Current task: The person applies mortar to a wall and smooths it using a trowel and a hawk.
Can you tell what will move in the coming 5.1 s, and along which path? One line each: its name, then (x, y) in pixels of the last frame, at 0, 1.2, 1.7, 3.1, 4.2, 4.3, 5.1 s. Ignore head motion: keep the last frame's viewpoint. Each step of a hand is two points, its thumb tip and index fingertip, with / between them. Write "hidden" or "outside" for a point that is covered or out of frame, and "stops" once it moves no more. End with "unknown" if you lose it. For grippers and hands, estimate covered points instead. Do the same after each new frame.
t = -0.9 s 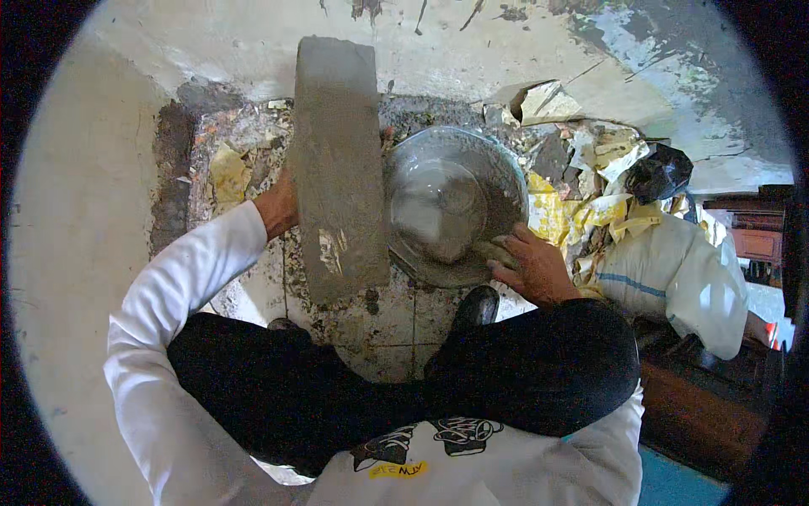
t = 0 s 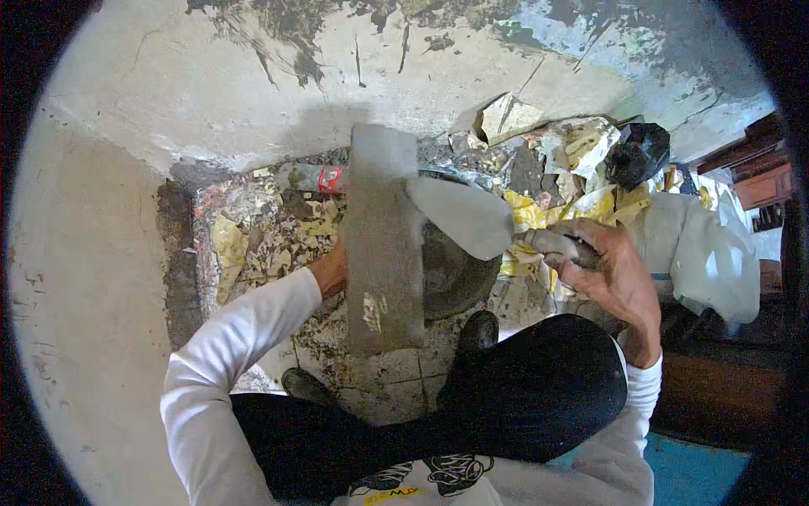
long rectangular plastering hawk: (384, 238) (405, 221) (367, 203) (345, 190) (366, 199) (359, 199) (404, 123)
pointed trowel with wooden handle: (496, 228) (503, 198) (454, 201) (511, 240) (523, 194) (506, 225) (479, 239)
left hand: (378, 200)/(407, 200) (376, 193)/(408, 190) (340, 176)/(372, 176) (323, 179)/(353, 163) (336, 195)/(367, 175) (329, 195)/(358, 173) (389, 137)/(422, 116)
right hand: (564, 272)/(561, 236) (579, 259)/(567, 227) (488, 226)/(479, 212) (565, 283)/(569, 252) (572, 257)/(583, 215) (557, 272)/(561, 235) (475, 205)/(477, 180)

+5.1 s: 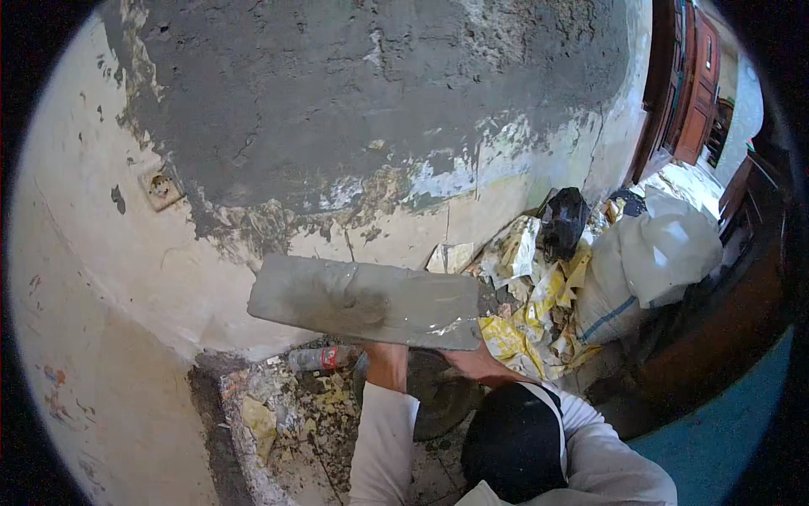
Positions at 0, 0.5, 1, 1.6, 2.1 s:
long rectangular plastering hawk: (364, 302) (388, 266) (386, 224) (338, 161) (312, 127)
left hand: (357, 316)/(375, 292) (335, 291)/(343, 273) (353, 261)/(343, 246) (306, 213)/(307, 204) (282, 156)/(274, 169)
right hand: (431, 343)/(427, 324) (461, 302)/(452, 283) (457, 243)/(445, 228) (402, 146)/(398, 143) (383, 96)/(381, 113)

